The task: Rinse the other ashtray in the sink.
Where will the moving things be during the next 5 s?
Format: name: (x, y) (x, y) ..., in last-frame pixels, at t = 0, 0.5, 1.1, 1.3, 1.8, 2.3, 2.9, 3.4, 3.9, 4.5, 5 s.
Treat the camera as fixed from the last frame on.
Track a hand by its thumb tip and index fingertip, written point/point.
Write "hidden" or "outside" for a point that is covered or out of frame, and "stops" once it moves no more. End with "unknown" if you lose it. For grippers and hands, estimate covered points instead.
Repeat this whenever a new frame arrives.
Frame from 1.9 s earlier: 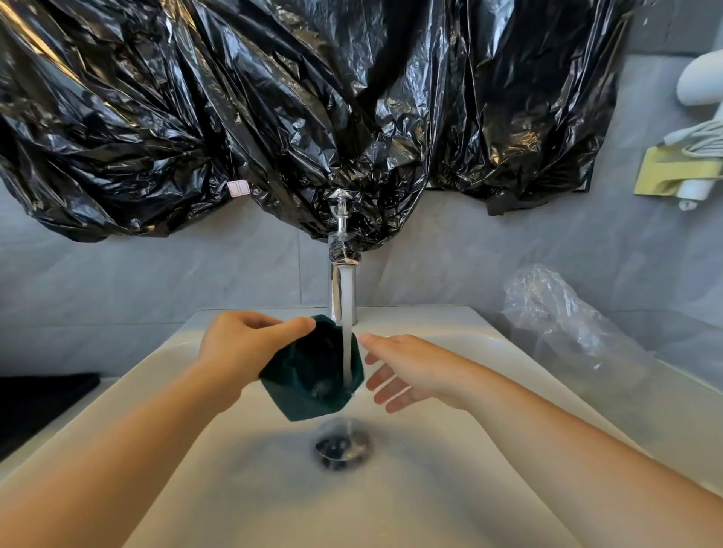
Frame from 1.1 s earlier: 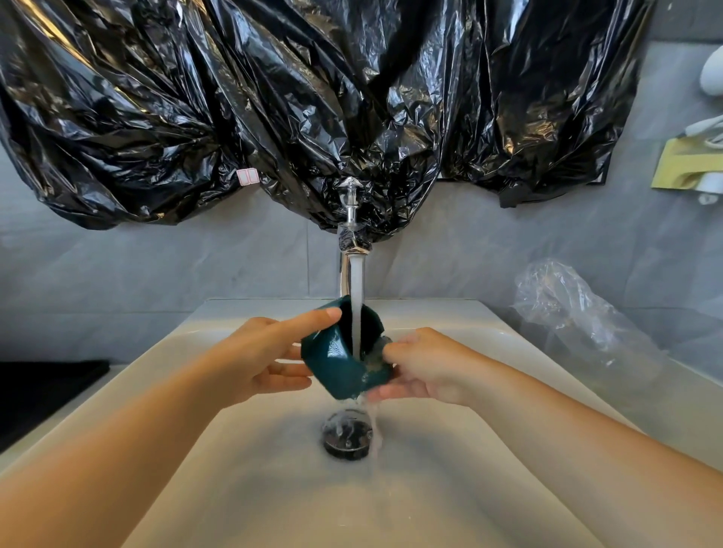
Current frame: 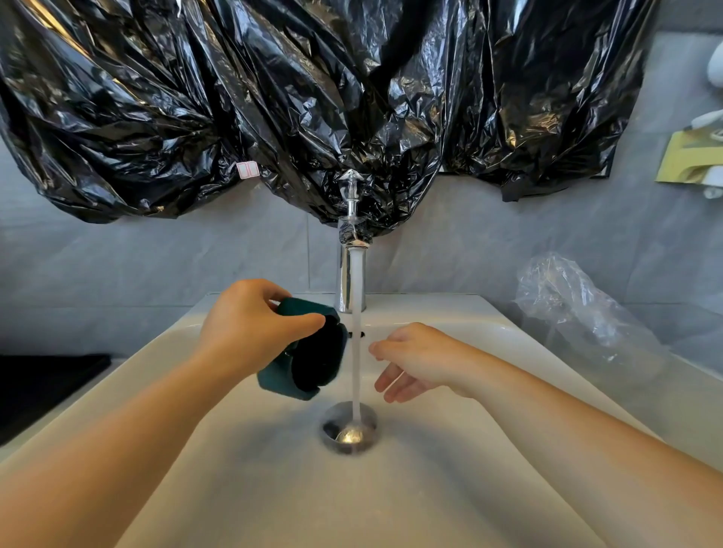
dark teal faceted ashtray: (305, 350) (332, 364) (335, 347) (334, 365) (349, 337) (342, 367) (337, 335) (336, 351) (334, 343) (353, 327) (332, 358)
left hand: (322, 314)/(300, 308) (341, 307)/(319, 331) (327, 317)/(313, 331) (336, 321)/(317, 340) (350, 329)/(328, 344) (342, 317)/(325, 340) (328, 310)/(319, 328) (347, 299)/(325, 319) (331, 309)/(317, 327) (346, 317)/(323, 328) (344, 305)/(324, 320)
right hand: (369, 346)/(373, 357) (373, 358)/(356, 370) (367, 342)/(370, 355) (370, 355)/(369, 369) (365, 353)/(358, 359) (379, 351)/(374, 368) (354, 355)/(355, 382) (371, 357)/(356, 361) (362, 345)/(368, 348) (363, 345)/(354, 354) (370, 357)/(358, 361)

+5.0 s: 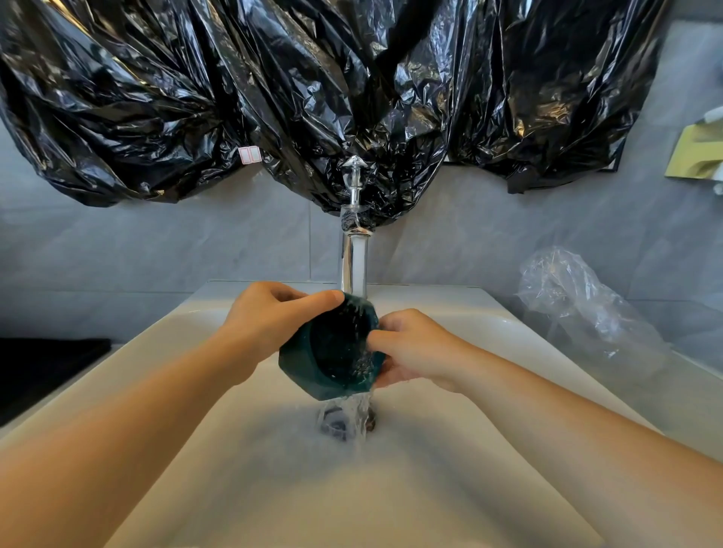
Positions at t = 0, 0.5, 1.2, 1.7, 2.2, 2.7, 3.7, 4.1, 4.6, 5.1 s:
dark teal faceted ashtray: (332, 347) (342, 319) (356, 339) (386, 316) (383, 339) (370, 323) (363, 333) (363, 335) (353, 332) (349, 334)
left hand: (345, 293)/(324, 308) (333, 293)/(322, 309) (332, 308)/(339, 324) (349, 319)/(361, 317) (360, 341)/(361, 323) (352, 325)/(358, 328) (343, 312)/(350, 320) (347, 321)/(350, 327) (336, 313)/(347, 319) (333, 311)/(345, 312)
right hand: (370, 347)/(358, 350) (362, 331)/(357, 338) (374, 326)/(368, 346) (404, 300)/(389, 325) (396, 311)/(388, 339) (380, 283)/(359, 317) (372, 278)/(366, 326) (370, 289)/(355, 333) (369, 285)/(353, 330) (340, 315)/(344, 313)

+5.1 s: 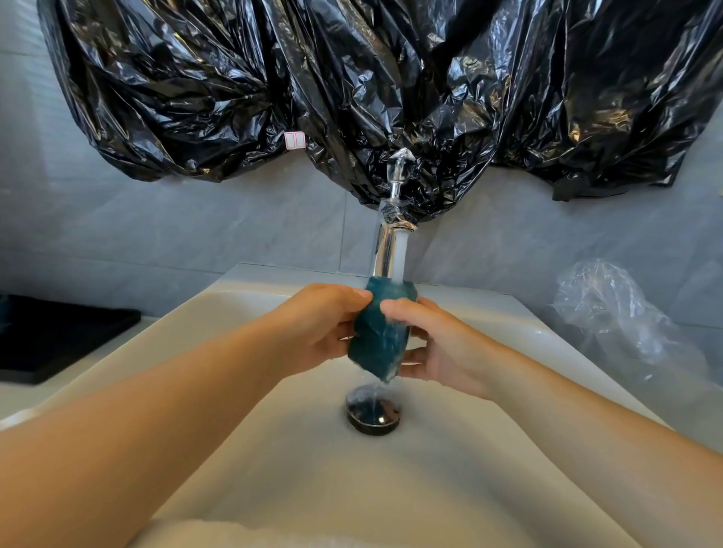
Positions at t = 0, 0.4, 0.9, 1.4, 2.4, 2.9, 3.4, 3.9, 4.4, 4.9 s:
dark teal faceted ashtray: (382, 328) (386, 334) (381, 335) (380, 322) (382, 327) (380, 330) (371, 329) (372, 330) (370, 312) (363, 307)
left hand: (368, 303)/(379, 306) (372, 309)/(386, 317) (366, 306)/(379, 314) (365, 296)/(375, 301) (370, 299)/(384, 308) (366, 299)/(380, 306) (359, 295)/(372, 301) (357, 293)/(370, 301) (338, 278)/(364, 293) (331, 282)/(360, 286)
right hand: (377, 308)/(377, 306) (394, 295)/(380, 330) (401, 285)/(383, 332) (378, 303)/(381, 292) (397, 286)/(377, 321) (396, 285)/(373, 330) (376, 300)/(376, 300) (375, 305)/(375, 297) (401, 281)/(369, 299) (407, 282)/(382, 297)

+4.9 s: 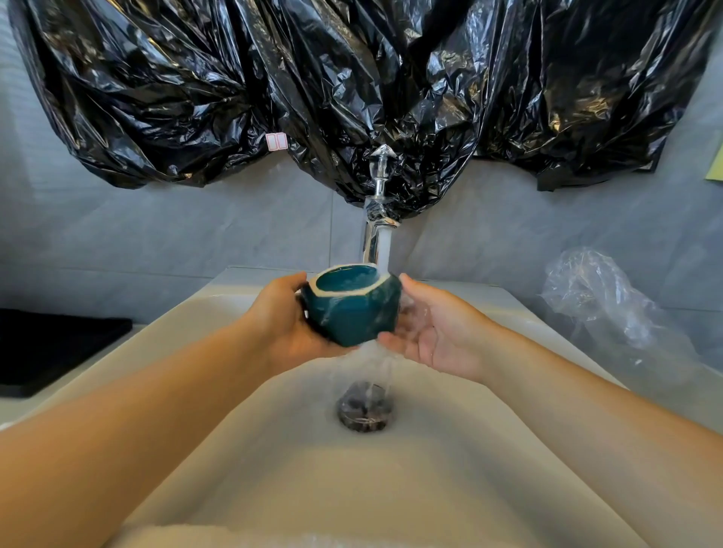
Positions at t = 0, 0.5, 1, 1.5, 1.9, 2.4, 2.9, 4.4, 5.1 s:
dark teal faceted ashtray: (350, 305) (384, 298) (381, 315) (367, 322) (361, 298) (370, 319) (373, 338) (359, 354) (404, 232)
left hand: (317, 282)/(347, 285) (349, 284)/(372, 287) (348, 294)/(361, 298) (332, 283)/(347, 320) (352, 268)/(344, 284) (350, 298)/(348, 303) (355, 296)/(360, 325) (357, 294)/(346, 316) (439, 250)/(388, 196)
right hand: (392, 278)/(369, 295) (408, 296)/(384, 318) (398, 306)/(387, 309) (374, 326)/(382, 265) (377, 336)/(372, 280) (396, 299)/(384, 282) (414, 258)/(411, 249) (438, 235)/(425, 208) (635, 307)/(603, 266)

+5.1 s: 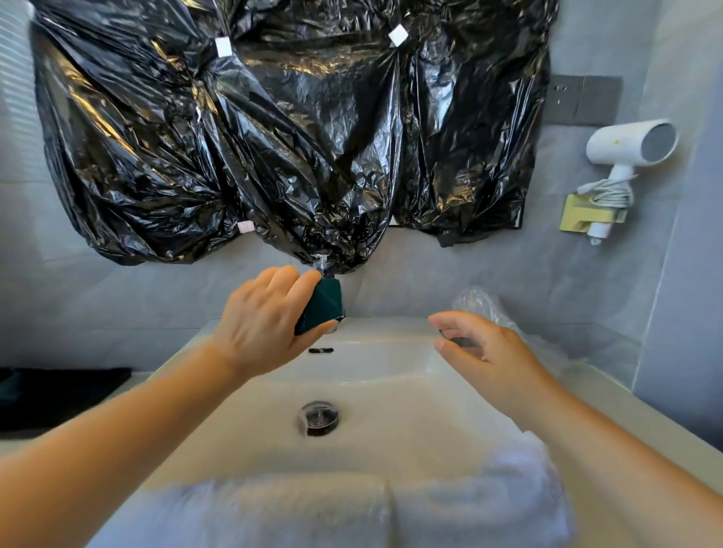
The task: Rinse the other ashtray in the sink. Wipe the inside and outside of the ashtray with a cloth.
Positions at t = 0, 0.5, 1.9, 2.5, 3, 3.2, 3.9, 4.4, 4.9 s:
dark teal faceted ashtray: (317, 304) (333, 317) (381, 417) (319, 363) (316, 384) (315, 382) (314, 377) (314, 375) (312, 368)
gray cleaning cloth: hidden outside (551, 462) (385, 378) (384, 416) (386, 415) (403, 400) (362, 392) (345, 398)
left hand: (334, 315)/(310, 282) (342, 279)/(316, 270) (353, 348)/(362, 380) (297, 317)/(305, 341) (298, 335)/(296, 358) (300, 334)/(299, 358) (295, 332)/(297, 356) (299, 332)/(296, 352) (305, 331)/(297, 342)
right hand: (438, 338)/(426, 316) (477, 334)/(463, 310) (537, 336)/(527, 342) (395, 328)/(390, 331) (376, 383)/(394, 398) (382, 388)/(406, 395) (398, 327)/(399, 336) (364, 346)/(366, 341) (341, 369)/(340, 338)

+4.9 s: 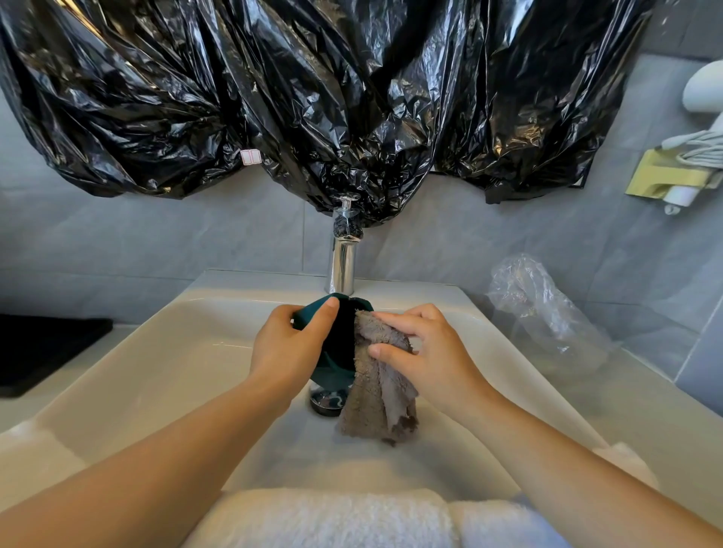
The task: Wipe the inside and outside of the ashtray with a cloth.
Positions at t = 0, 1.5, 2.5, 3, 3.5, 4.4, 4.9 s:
dark teal faceted ashtray: (332, 339) (334, 342) (354, 345) (374, 318) (372, 334) (367, 340) (366, 330)
gray cleaning cloth: (378, 382) (380, 383) (385, 410) (390, 394) (408, 402) (405, 396) (392, 397)
left hand: (327, 293)/(314, 306) (334, 294)/(321, 307) (359, 304)/(334, 312) (365, 321)/(352, 317) (372, 331)/(350, 323) (363, 325)/(342, 328) (369, 333)/(349, 323)
right hand: (371, 343)/(369, 305) (388, 320)/(397, 312) (370, 363)/(368, 371) (377, 342)/(378, 352) (378, 351)/(397, 342) (384, 349)/(391, 359) (378, 344)/(384, 355)

